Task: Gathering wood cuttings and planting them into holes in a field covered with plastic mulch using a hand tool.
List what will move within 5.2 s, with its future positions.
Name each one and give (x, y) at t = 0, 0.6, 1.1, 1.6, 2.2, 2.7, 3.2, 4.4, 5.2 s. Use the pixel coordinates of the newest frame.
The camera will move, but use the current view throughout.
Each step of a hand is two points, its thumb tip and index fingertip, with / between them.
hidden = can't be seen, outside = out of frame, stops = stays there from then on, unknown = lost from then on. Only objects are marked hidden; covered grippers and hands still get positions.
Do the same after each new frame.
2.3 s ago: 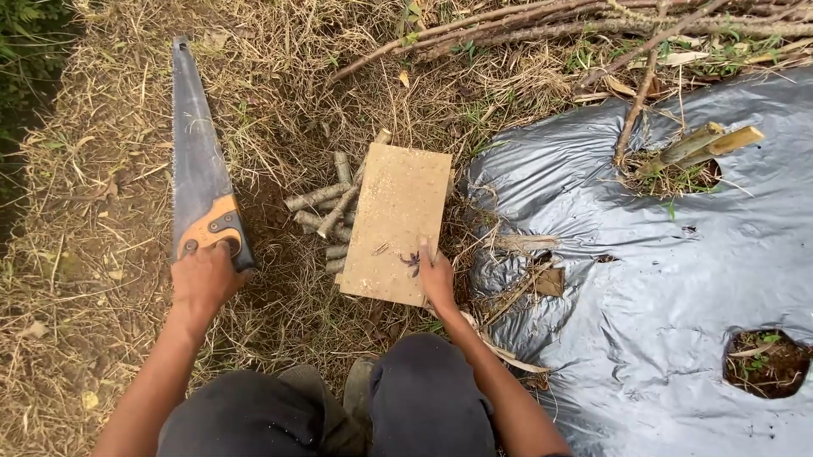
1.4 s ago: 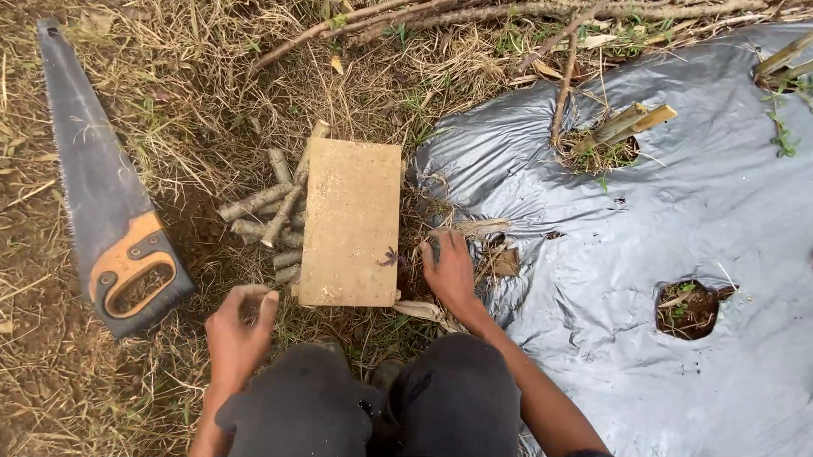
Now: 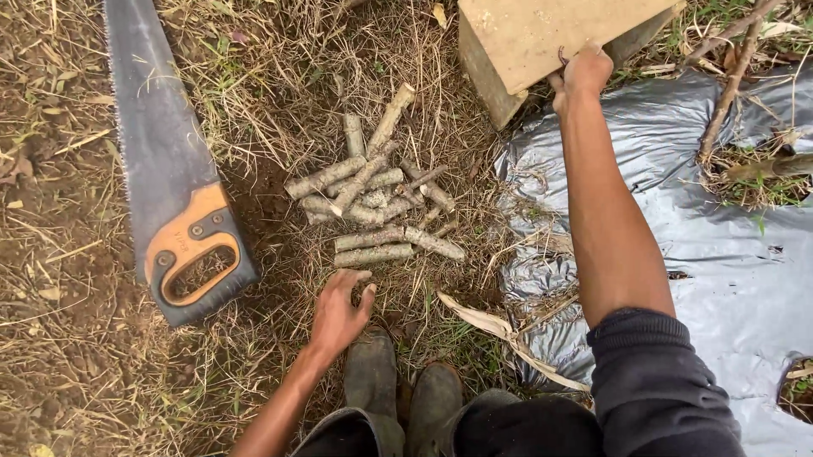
small wooden stool: (559, 32) (569, 19) stops
bunch of thick wood cuttings: hidden hidden hidden (402, 220) (478, 227) (618, 322) (758, 388) outside outside
short thin brown twig: (426, 178) (454, 164) (492, 158) stops
left hand: (369, 288)/(368, 272) (373, 302)/(372, 291) (384, 257)/(385, 247) (398, 215)/(401, 201) (478, 228)/(474, 217) (660, 391)/(665, 337) (733, 426)/(730, 383) (593, 255)/(591, 241) (350, 243)/(346, 240)
right hand: (599, 47)/(580, 46) (454, 168)/(455, 161) (445, 210)/(448, 176) (426, 260)/(429, 240) (495, 213)/(476, 209) (652, 335)/(625, 316) outside (811, 394)/outside (420, 237)/(411, 222)

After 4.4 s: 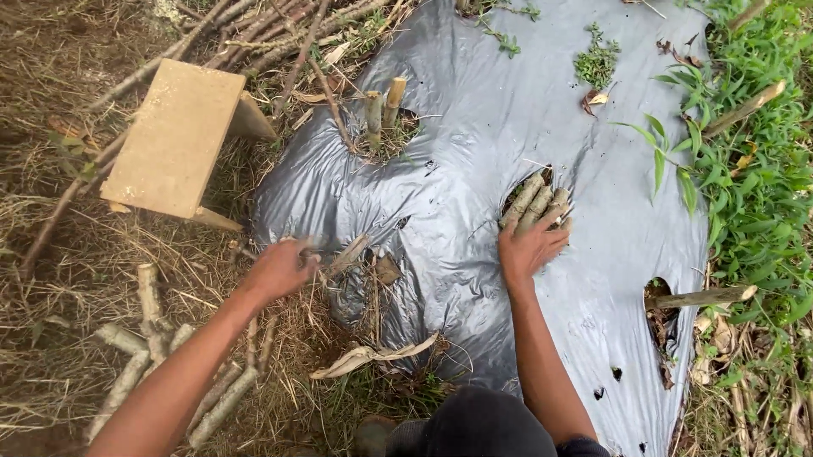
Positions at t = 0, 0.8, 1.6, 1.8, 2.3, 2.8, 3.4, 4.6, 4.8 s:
bunch of thin wood cuttings: hidden hidden (248, 279) (236, 285) (197, 309) (255, 315) (221, 313) (254, 329) (253, 336)
left hand: (318, 268)/(319, 259) (171, 425)/(173, 424) (183, 382)/(188, 388) (204, 360)/(202, 348) (201, 340)/(181, 338) (230, 363)/(211, 380) (145, 391)/(135, 387) (198, 387)/(194, 386) (188, 381)/(182, 387)
right hand: (515, 220)/(564, 205) (247, 357)/(238, 351) (260, 307)/(260, 288) (205, 313)/(232, 285) (170, 319)/(190, 310) (248, 324)/(266, 291) (214, 336)/(225, 317) (242, 350)/(248, 345) (242, 361)/(247, 353)

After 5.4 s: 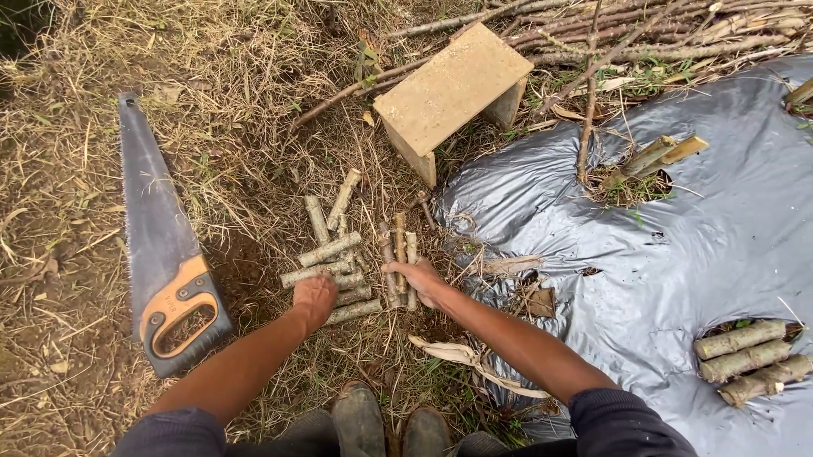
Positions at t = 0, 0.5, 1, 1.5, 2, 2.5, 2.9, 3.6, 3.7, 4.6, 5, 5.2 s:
bunch of thin wood cuttings: (399, 261) (404, 262) (411, 249) (488, 267) (601, 341) (749, 328) (727, 308) (728, 303) (732, 300) (712, 300) (723, 299) (722, 300)
left hand: (318, 299)/(326, 281) (321, 298)/(317, 284) (393, 265)/(393, 270) (472, 277)/(464, 265) (594, 338)/(582, 321) (558, 324)/(562, 315) (531, 322)/(538, 312) (522, 321)/(531, 318) (513, 316)/(521, 313) (453, 248)/(456, 247) (334, 238)/(330, 242) (338, 276)/(331, 237)
right hand: (382, 273)/(388, 270) (389, 274)/(395, 269) (407, 256)/(410, 253) (475, 264)/(475, 261) (590, 334)/(586, 330) (728, 316)/outside (730, 309)/(797, 321) (663, 291)/(675, 287) (670, 283)/(684, 282) (715, 327)/(752, 328) (691, 290)/(700, 288) (683, 294)/(685, 293)

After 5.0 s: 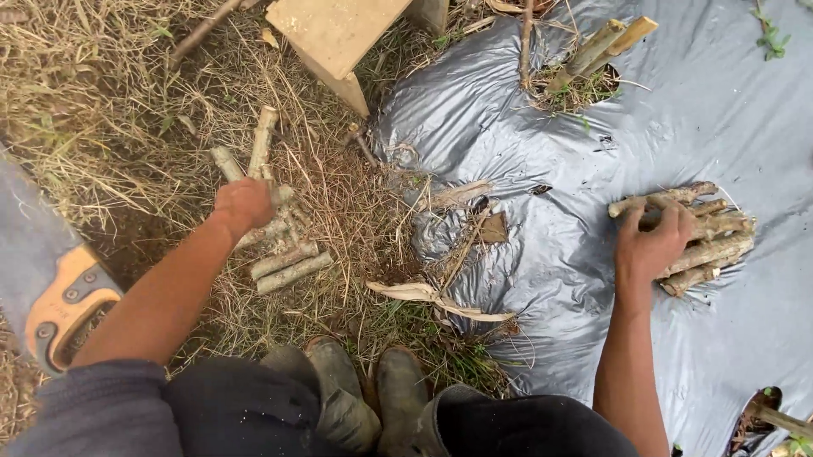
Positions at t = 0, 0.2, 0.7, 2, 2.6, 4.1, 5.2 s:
bunch of thick wood cuttings: (260, 216) (260, 219) (320, 196) (430, 261) (430, 260) (725, 307) (742, 335)
left hand: (263, 203)/(260, 208) (278, 244)/(260, 201) (344, 213)/(312, 178) (293, 280)/(284, 259) (389, 247)/(364, 224) (483, 273)/(479, 249) (459, 274)/(461, 266)
right hand: (644, 203)/(653, 201) (637, 209)/(638, 208) (636, 196)/(636, 192) (438, 228)/(408, 242) (445, 226)/(415, 242) (738, 294)/(764, 330) (795, 346)/(769, 320)

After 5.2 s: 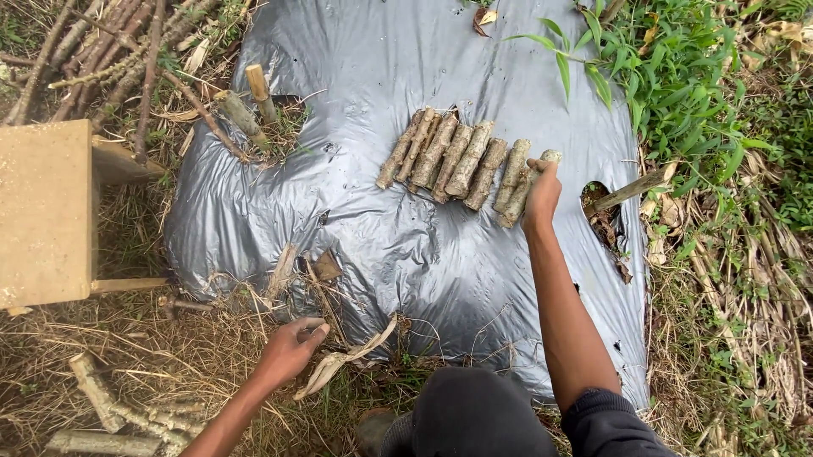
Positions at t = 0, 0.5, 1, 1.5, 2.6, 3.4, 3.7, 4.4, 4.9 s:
bunch of pale knobby wood cuttings: (121, 416) (121, 416) (121, 416) (121, 416) (121, 416) (121, 416) (121, 416) (121, 416) (139, 424)
left hand: (325, 333)/(327, 322) (324, 335)/(325, 326) (326, 337)/(328, 329) (326, 338)/(328, 329) (324, 343)/(321, 335) (315, 347)/(315, 338) (294, 318)/(297, 302) (122, 449)/(125, 444) (188, 413)/(172, 426)
right hand: (544, 167)/(526, 161) (526, 152)/(555, 162) (511, 151)/(546, 150) (536, 150)/(543, 173) (522, 166)/(530, 173) (433, 164)/(473, 115) (438, 162)/(473, 128) (254, 383)/(233, 379) (265, 379)/(245, 375)

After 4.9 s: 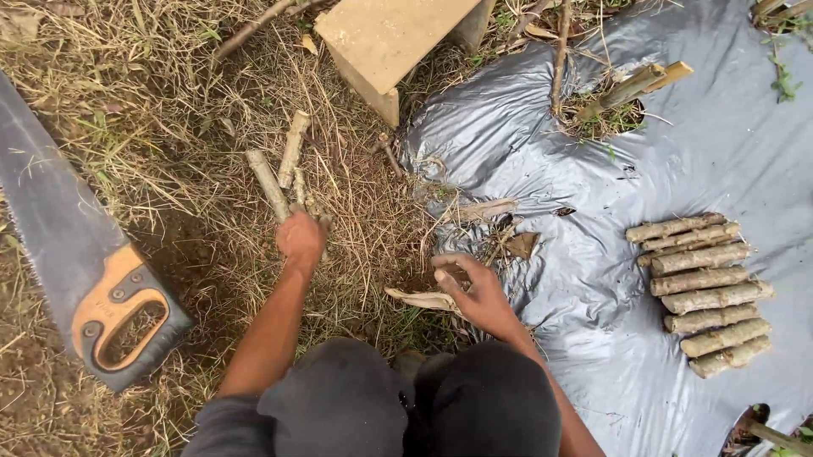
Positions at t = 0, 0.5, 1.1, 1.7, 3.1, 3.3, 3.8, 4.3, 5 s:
bunch of pale knobby wood cuttings: (292, 197) (299, 195) (304, 193) (268, 185) (401, 257) (402, 255) (411, 234) (488, 242) (615, 291)
left hand: (328, 226)/(309, 222) (327, 225)/(308, 209) (324, 214)/(307, 205) (288, 207)/(273, 200) (286, 165)/(279, 167) (290, 197)/(278, 181) (382, 259)/(384, 243) (476, 273)/(475, 223) (586, 315)/(612, 263)
right hand: (443, 280)/(432, 262) (478, 292)/(472, 273) (437, 296)/(428, 278) (471, 295)/(460, 278) (390, 250)/(381, 253) (395, 249)/(381, 253) (424, 226)/(407, 225) (501, 220)/(470, 218) (634, 286)/(616, 277)

